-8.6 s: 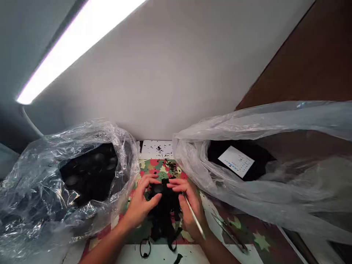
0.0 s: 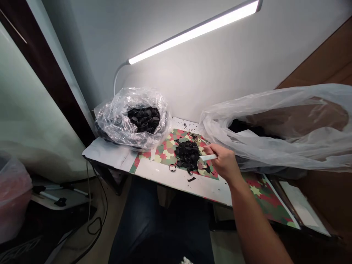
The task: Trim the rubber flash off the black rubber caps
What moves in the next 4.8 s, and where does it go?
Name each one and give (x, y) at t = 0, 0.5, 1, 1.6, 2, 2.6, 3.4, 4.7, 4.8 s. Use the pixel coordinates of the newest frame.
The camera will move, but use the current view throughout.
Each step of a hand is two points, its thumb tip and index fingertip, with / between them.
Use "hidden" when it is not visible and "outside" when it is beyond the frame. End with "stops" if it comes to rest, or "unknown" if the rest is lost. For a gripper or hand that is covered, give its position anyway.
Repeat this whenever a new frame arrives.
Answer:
white trimming tool: (208, 157) (222, 138) (222, 142) (206, 134) (203, 135) (192, 143) (202, 139) (186, 145) (186, 145)
black rubber cap: hidden hidden (186, 139) (187, 132) (188, 131) (185, 135) (187, 132) (183, 135) (183, 136)
right hand: (204, 145)/(206, 154) (206, 128)/(199, 140) (207, 128)/(199, 135) (193, 130)/(193, 133) (191, 131)/(190, 133) (193, 134)/(188, 136) (195, 135)/(192, 135) (188, 140)/(186, 141) (188, 139)/(186, 143)

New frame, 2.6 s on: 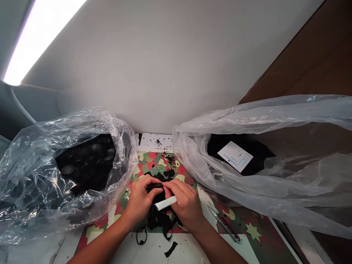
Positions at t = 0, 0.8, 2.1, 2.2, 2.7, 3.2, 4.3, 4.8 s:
white trimming tool: (167, 202) (180, 192) (161, 198) (161, 198) (163, 206) (168, 195) (168, 191) (173, 191)
black rubber cap: (156, 188) (158, 184) (155, 186) (155, 186) (152, 185) (151, 183) (156, 185) (154, 185)
left hand: (160, 187)/(163, 187) (161, 185)/(163, 175) (160, 190)/(161, 183) (160, 190)/(161, 185) (161, 191)/(157, 184) (152, 178)/(150, 174) (164, 190)/(156, 184) (161, 189)/(155, 182)
right hand: (166, 185)/(161, 188) (169, 185)/(166, 187) (163, 188)/(161, 190) (163, 187)/(161, 193) (160, 189)/(165, 203) (164, 186)/(166, 194) (169, 182)/(165, 184) (163, 186)/(160, 189)

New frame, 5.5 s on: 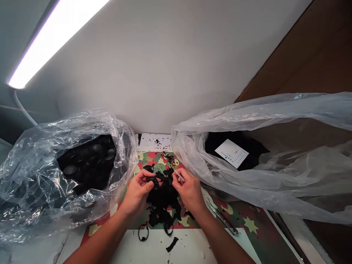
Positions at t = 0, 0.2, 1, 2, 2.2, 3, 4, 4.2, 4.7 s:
white trimming tool: (179, 177) (180, 182) (180, 180) (185, 187) (187, 187) (186, 185) (196, 182) (197, 185) (196, 193)
black rubber cap: (152, 180) (154, 179) (157, 183) (157, 181) (159, 184) (161, 187) hidden hidden hidden
left hand: (156, 182)/(154, 177) (153, 181)/(153, 172) (166, 189)/(162, 178) (155, 184)/(155, 170) (161, 192)/(155, 171) (167, 195)/(159, 184) (116, 154)/(119, 147) (169, 193)/(171, 195) (162, 191)/(163, 176)
right hand: (174, 178)/(171, 180) (172, 179)/(169, 181) (162, 183)/(165, 187) (168, 180)/(170, 187) (172, 178)/(169, 183) (166, 186)/(168, 195) (192, 170)/(179, 184) (196, 173)/(179, 183) (175, 182)/(176, 186)

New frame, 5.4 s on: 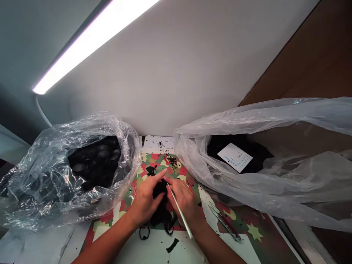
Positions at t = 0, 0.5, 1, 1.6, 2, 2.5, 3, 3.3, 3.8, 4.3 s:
white trimming tool: (180, 211) (196, 192) (165, 199) (170, 205) (164, 223) (176, 202) (174, 207) (167, 207) (165, 216) (173, 204)
black rubber cap: (160, 187) (153, 179) (162, 185) (159, 182) (160, 184) (159, 181) (158, 181) (159, 183) (160, 182) (155, 176)
left hand: (158, 192)/(166, 171) (159, 180)/(156, 177) (167, 190)/(169, 179) (168, 186)/(165, 185) (167, 182)/(163, 185) (160, 182)/(163, 177) (159, 179)/(157, 178) (165, 184)/(158, 180) (163, 175)/(157, 177) (153, 175)/(155, 171)
right hand: (170, 186)/(164, 184) (181, 180)/(179, 183) (168, 185)/(166, 188) (165, 185)/(169, 197) (165, 193)/(169, 206) (169, 184)/(174, 194) (168, 186)/(170, 196) (164, 187)/(169, 197) (167, 195)/(170, 207) (170, 187)/(177, 198)

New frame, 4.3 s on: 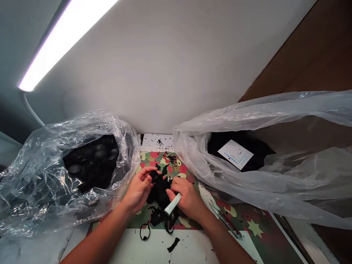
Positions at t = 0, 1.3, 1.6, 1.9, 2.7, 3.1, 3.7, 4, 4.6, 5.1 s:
white trimming tool: (173, 204) (164, 208) (200, 195) (196, 189) (202, 183) (196, 210) (194, 214) (191, 216) (195, 210) (199, 197)
black rubber cap: (155, 177) (151, 173) (156, 180) (158, 185) (155, 184) (158, 185) stops
left hand: (152, 175)/(154, 170) (150, 172)/(148, 168) (161, 185)/(158, 170) (165, 190)/(163, 182) (162, 186)/(161, 185) (162, 185)/(161, 187) (163, 185)/(161, 189) (162, 185)/(160, 189) (165, 186)/(162, 189) (164, 188)/(163, 182)
right hand: (170, 187)/(177, 198) (161, 195)/(168, 201) (188, 181)/(171, 182) (180, 182)/(172, 193) (193, 174)/(176, 186) (170, 191)/(169, 193) (169, 194)/(166, 197) (169, 193)/(164, 198) (172, 187)/(169, 194) (173, 182)/(176, 189)

